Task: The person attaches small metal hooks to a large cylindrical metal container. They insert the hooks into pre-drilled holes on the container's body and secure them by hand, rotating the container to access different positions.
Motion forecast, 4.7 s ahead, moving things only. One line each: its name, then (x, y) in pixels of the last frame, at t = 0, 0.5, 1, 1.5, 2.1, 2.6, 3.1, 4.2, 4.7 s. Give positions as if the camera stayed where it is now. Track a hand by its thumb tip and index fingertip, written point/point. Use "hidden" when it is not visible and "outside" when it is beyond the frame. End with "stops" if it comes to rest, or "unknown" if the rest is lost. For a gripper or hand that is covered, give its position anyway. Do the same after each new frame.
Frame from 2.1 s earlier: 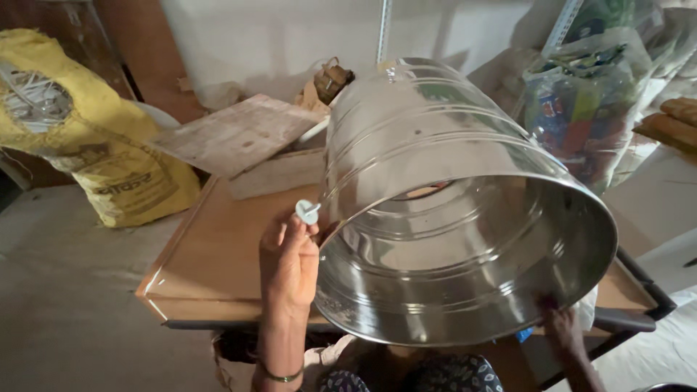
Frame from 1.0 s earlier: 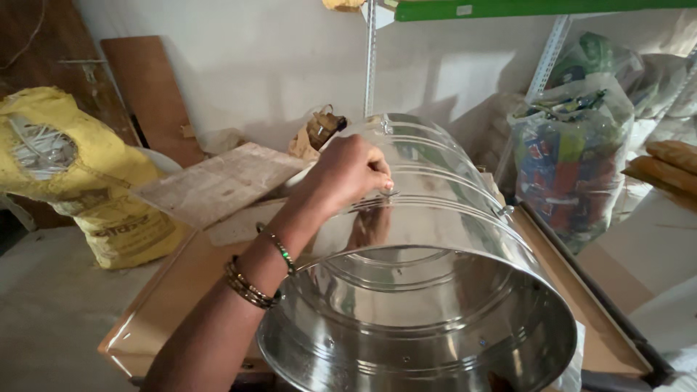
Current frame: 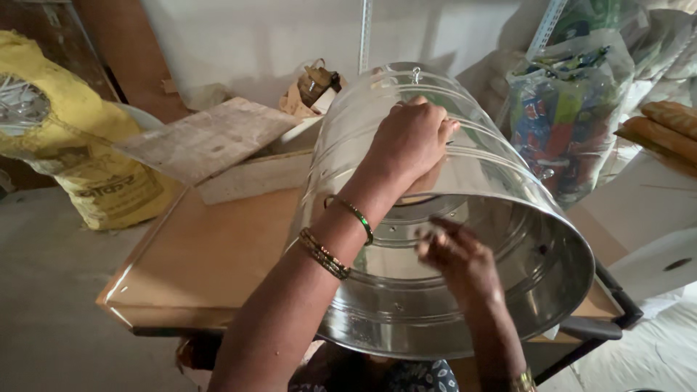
right hand: (442, 236)/(434, 225) (444, 178)/(447, 166) (434, 163)/(438, 153) (431, 161)/(436, 151) (432, 192)/(437, 181) (428, 164)/(432, 153) (429, 163)/(434, 152) (425, 166)/(430, 155) (423, 159)/(428, 148)

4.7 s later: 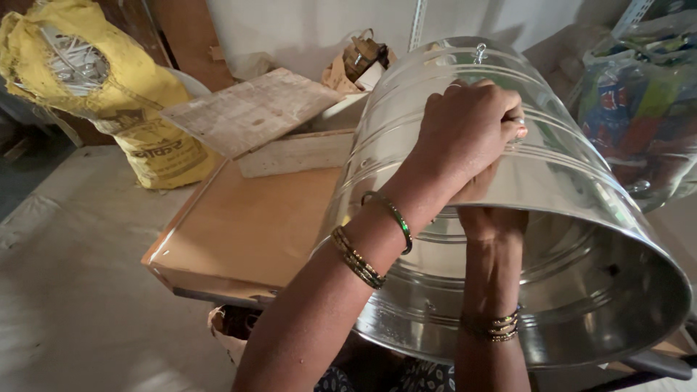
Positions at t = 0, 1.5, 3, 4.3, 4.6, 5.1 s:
small metal eye hook with washer: (519, 126) (515, 123) (510, 123) stops
right hand: (478, 156)/(485, 142) (457, 193)/(481, 175) (454, 180)/(483, 161) (440, 199)/(469, 174) (448, 197)/(475, 170) (456, 172)/(487, 146)

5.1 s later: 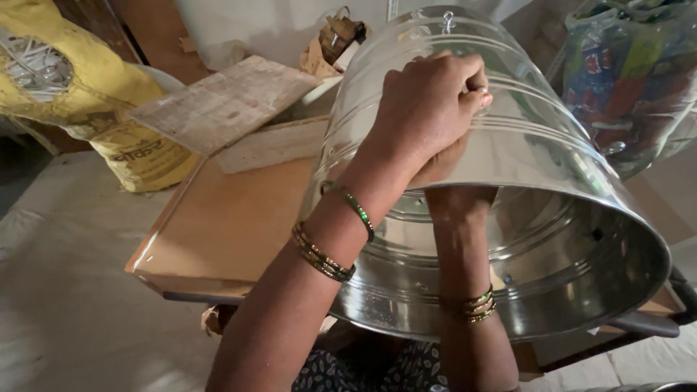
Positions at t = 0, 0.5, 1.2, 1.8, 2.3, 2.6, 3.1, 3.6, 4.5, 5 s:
right hand: (436, 153)/(466, 123) (437, 169)/(465, 141) (443, 139)/(470, 111) (441, 153)/(466, 127) (438, 150)/(462, 124) (436, 153)/(459, 127) (437, 151)/(459, 126) (444, 159)/(465, 136) (453, 131)/(471, 108) (444, 145)/(459, 124)

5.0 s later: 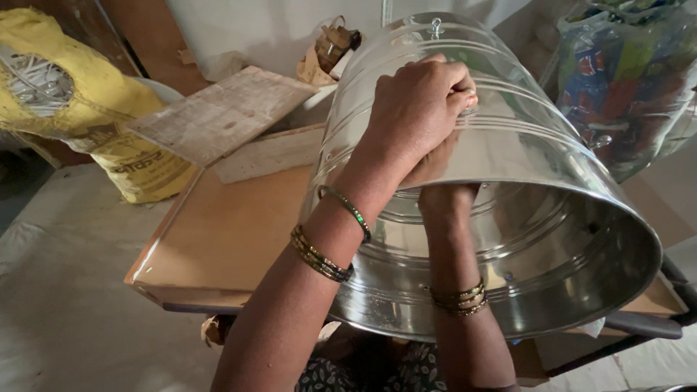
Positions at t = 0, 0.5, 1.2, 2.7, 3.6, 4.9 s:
large ribbed steel cylindrical container: (470, 180) (471, 177) (459, 185) (439, 205) (424, 197) (431, 213)
left hand: (476, 95)/(464, 96) (477, 94)/(469, 87) (324, 285)/(299, 258) (282, 240)/(287, 181) (290, 254)/(248, 215) (408, 328)/(401, 315)
right hand: (437, 146)/(452, 125) (456, 145)/(457, 122) (584, 349)/(587, 333) (511, 354)/(505, 352) (595, 271)/(595, 273) (432, 320)/(417, 318)

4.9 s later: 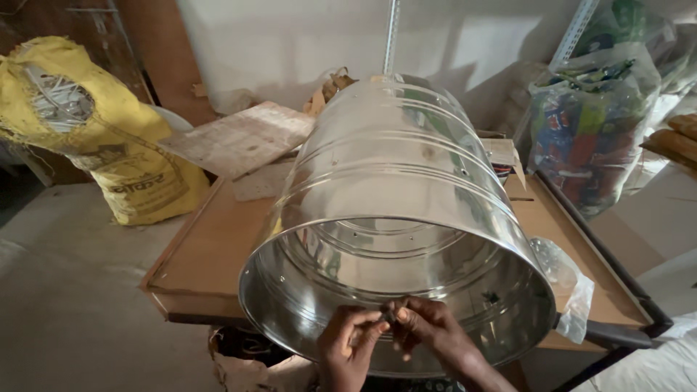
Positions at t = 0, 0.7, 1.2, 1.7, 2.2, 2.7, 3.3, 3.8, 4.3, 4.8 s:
small metal eye hook with washer: (389, 314) (413, 310) (407, 307) (411, 308) (410, 314) (405, 312) (406, 320) stops
left hand: (380, 324)/(374, 312) (406, 318)/(398, 305) (404, 313)/(399, 302) (409, 317)/(404, 304) (410, 321)/(404, 303) (404, 320)/(399, 306) (405, 325)/(398, 314) (407, 327)/(402, 319) (407, 327)/(401, 318) (403, 323)/(398, 315)
right hand: (400, 316)/(389, 317) (428, 312)/(414, 301) (426, 309)/(416, 306) (424, 301)/(414, 306) (422, 312)/(416, 313) (428, 313)/(415, 305) (424, 319)/(413, 314) (421, 316)/(405, 320) (411, 319)/(400, 320) (421, 315)/(405, 320)

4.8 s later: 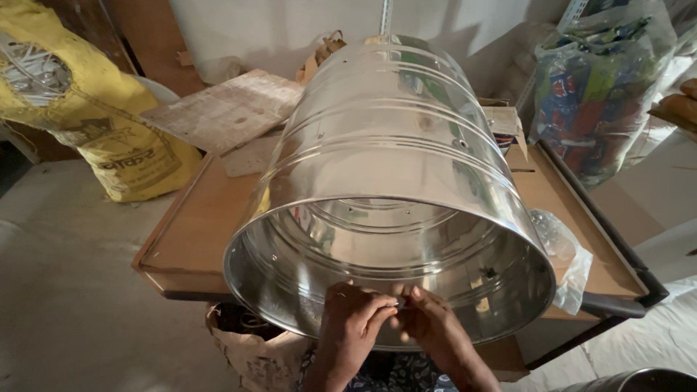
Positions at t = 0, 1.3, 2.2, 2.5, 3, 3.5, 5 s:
large ribbed steel cylindrical container: (387, 194) (387, 194) (387, 194) (387, 194) (370, 198) (351, 189) (346, 195)
small metal eye hook with washer: (397, 305) (407, 314) (413, 321) (420, 319) (401, 308) (361, 302) (346, 303)
left hand: (395, 309)/(390, 301) (407, 319)/(404, 309) (413, 324)/(409, 313) (419, 324)/(417, 315) (396, 310)/(392, 301) (362, 305)/(359, 297) (344, 297)/(338, 286)
right hand: (415, 297)/(398, 302) (423, 315)/(409, 308) (427, 316)/(410, 320) (435, 314)/(417, 317) (458, 361)/(449, 351) (548, 331)/(540, 333) (490, 265)/(493, 265)

